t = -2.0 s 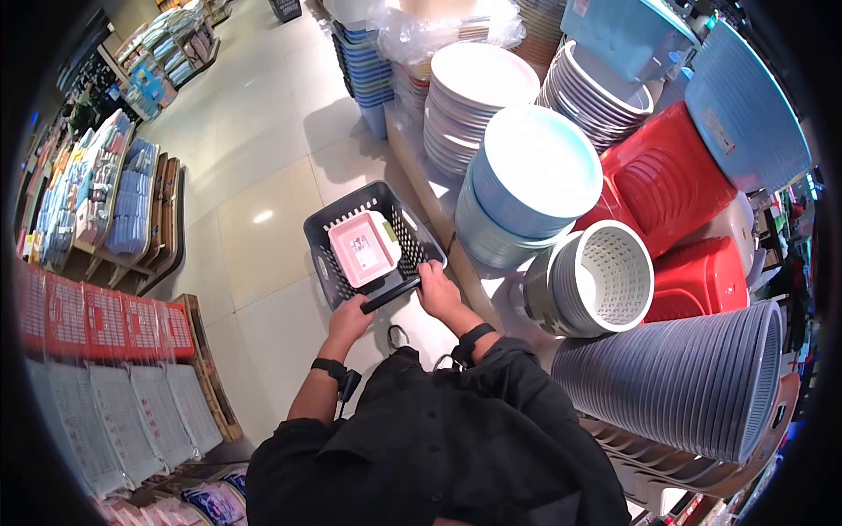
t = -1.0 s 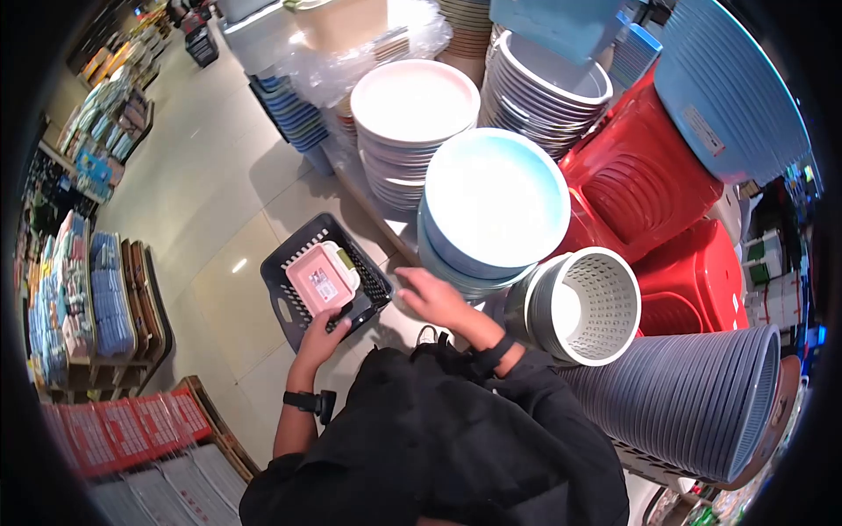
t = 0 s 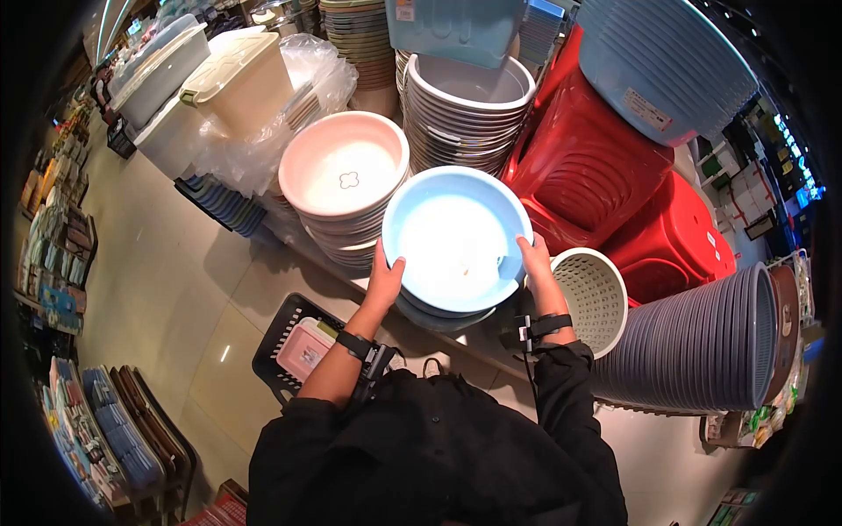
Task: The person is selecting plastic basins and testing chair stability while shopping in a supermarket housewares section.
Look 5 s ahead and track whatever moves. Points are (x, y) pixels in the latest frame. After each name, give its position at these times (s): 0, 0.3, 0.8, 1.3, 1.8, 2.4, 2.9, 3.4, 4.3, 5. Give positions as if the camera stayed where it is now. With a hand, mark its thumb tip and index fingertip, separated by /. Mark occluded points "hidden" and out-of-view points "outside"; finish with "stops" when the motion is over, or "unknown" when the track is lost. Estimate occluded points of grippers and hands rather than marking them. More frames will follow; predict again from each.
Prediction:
black wheeled shopping basket: (308, 351) (308, 351) (308, 351) (308, 351) (308, 351) (308, 351) (308, 351) (278, 382) (261, 340) (245, 308)
light blue plastic basin: (457, 239) (461, 231) (363, 254) (297, 342) (312, 360) (320, 365) (263, 315) stops
left hand: (401, 255)/(380, 236) (398, 254)/(377, 228) (300, 329)/(267, 305) (262, 397)/(248, 388) (294, 401)/(285, 400) (313, 403)/(306, 407) (313, 404)/(316, 400) (354, 440)/(357, 436) (287, 388)/(279, 382) (248, 352)/(241, 347)
right hand: (517, 232)/(520, 228) (531, 226)/(533, 219) (462, 227)/(463, 208) (327, 306)/(326, 291) (332, 325)/(331, 315) (335, 332)/(334, 322) (329, 352)/(329, 340) (372, 414)/(363, 400) (301, 366)/(298, 353) (254, 323)/(258, 315)

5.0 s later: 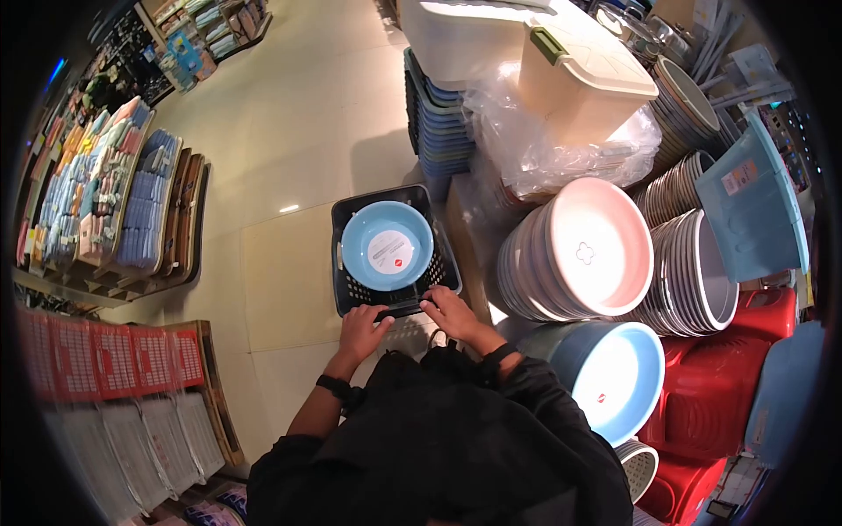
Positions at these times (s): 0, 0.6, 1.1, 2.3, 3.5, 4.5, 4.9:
pink basin with clover motif: (600, 246) (600, 246) (599, 247) (565, 152) (380, 218) (374, 205) (370, 202)
left hand: (391, 318)/(385, 306) (473, 232)/(472, 216) (559, 222)/(548, 208) (468, 192)/(451, 148) (343, 260)/(331, 251) (350, 255)/(340, 257) (355, 265)/(352, 264)
right hand: (424, 303)/(427, 293) (588, 256)/(604, 246) (643, 268)/(651, 277) (682, 251)/(687, 236) (432, 228)/(436, 224) (430, 221)/(435, 215) (420, 234)/(430, 212)

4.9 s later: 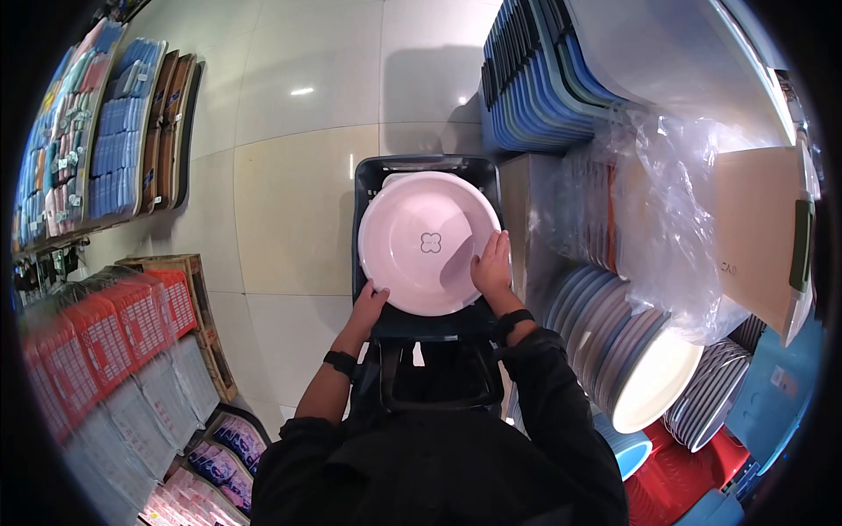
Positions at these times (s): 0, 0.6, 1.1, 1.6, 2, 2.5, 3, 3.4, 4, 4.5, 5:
black wheeled shopping basket: (429, 247) (435, 270) (441, 260) (443, 206) (432, 160) (419, 115) (428, 121) (417, 152) (386, 180) (385, 187) (369, 181)
pink basin with clover motif: (430, 243) (411, 138) stops
left hand: (386, 286)/(381, 274) (437, 405)/(433, 392) (446, 400)/(433, 386) (454, 329)/(444, 308) (442, 264)/(427, 245) (432, 228)/(420, 205) (426, 236)/(405, 219) (404, 282)/(390, 258) (331, 289)/(327, 264) (293, 275)/(299, 249) (267, 238)/(286, 220)
right hand: (478, 251)/(500, 226) (469, 401)/(472, 361) (488, 378)/(484, 368) (496, 301)/(496, 292) (492, 243)/(490, 231) (487, 204)/(487, 191) (482, 212)/(483, 199) (462, 259)/(466, 244) (397, 288)/(403, 278) (354, 290)/(364, 281) (312, 278)/(325, 275)

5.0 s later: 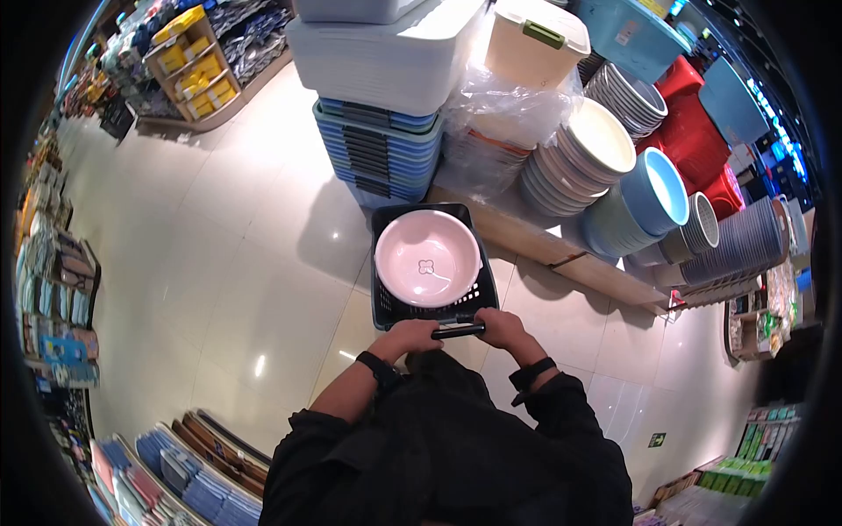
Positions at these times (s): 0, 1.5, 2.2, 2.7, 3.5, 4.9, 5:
black wheeled shopping basket: (432, 266) (466, 270) (482, 283) (500, 301) (541, 309) (593, 323) (590, 322)
left hand: (442, 340)/(433, 328) (392, 263)/(401, 257) (425, 235)/(436, 231) (451, 246)/(462, 244) (515, 274)/(522, 271) (615, 288)/(603, 291) (624, 281)/(616, 286)
right hand: (479, 324)/(479, 315) (412, 301)/(421, 302) (428, 277)/(437, 280) (447, 284)/(454, 287) (518, 314)/(522, 317) (589, 311)/(593, 320) (599, 315)/(597, 327)

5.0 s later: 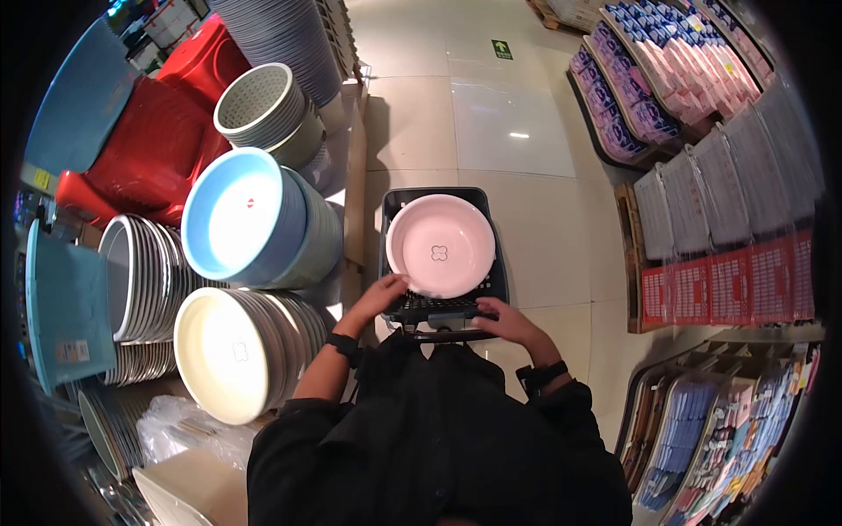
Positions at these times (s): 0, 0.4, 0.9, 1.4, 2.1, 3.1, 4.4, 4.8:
black wheeled shopping basket: (443, 256) (443, 256) (443, 256) (443, 256) (443, 256) (443, 256) (439, 250) (440, 217)
pink basin with clover motif: (441, 246) (441, 246) (441, 281) (445, 272) (244, 258) (231, 344) (215, 354) (215, 354)
left hand: (406, 278)/(410, 277) (402, 268)/(392, 269) (408, 278)/(401, 277) (400, 269)/(392, 262) (203, 393)/(177, 389) (236, 411)/(227, 419) (411, 330)/(412, 315) (413, 285)/(414, 272)
right hand: (473, 322)/(477, 300) (494, 258)/(506, 250) (477, 231)/(490, 220) (491, 222)/(496, 218) (270, 200)/(261, 161) (209, 295)/(200, 277) (474, 336)/(476, 320) (477, 282)/(478, 272)

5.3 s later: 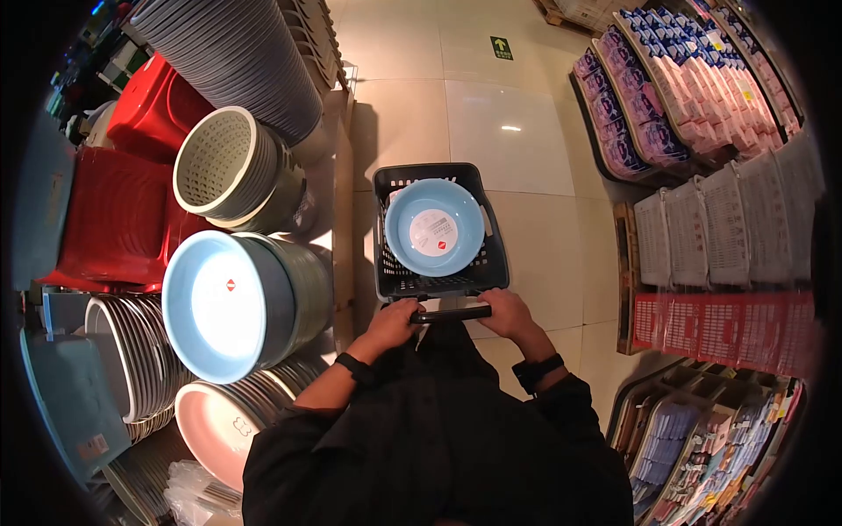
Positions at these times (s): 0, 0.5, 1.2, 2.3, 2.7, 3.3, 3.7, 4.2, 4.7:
black wheeled shopping basket: (438, 230) (433, 240) (433, 240) (433, 240) (433, 240) (433, 240) (433, 240) (438, 217) (428, 192)
light blue plastic basin: (434, 227) (433, 208) (434, 208) (163, 309) (204, 312) (218, 311) stops
left hand: (418, 324)/(419, 309) (389, 235)/(381, 236) (394, 232)/(388, 230) (168, 393)/(160, 393) (205, 378)/(199, 385) (221, 368)/(215, 383) (270, 335)/(231, 325) (446, 318)/(444, 290) (441, 260)/(434, 248)
right hand: (480, 314)/(483, 300) (478, 201)/(482, 202) (479, 215)/(486, 214) (165, 206)/(163, 188) (197, 233)/(199, 215) (214, 244)/(216, 219) (318, 253)/(312, 224) (490, 299)/(496, 271) (486, 251)/(486, 230)

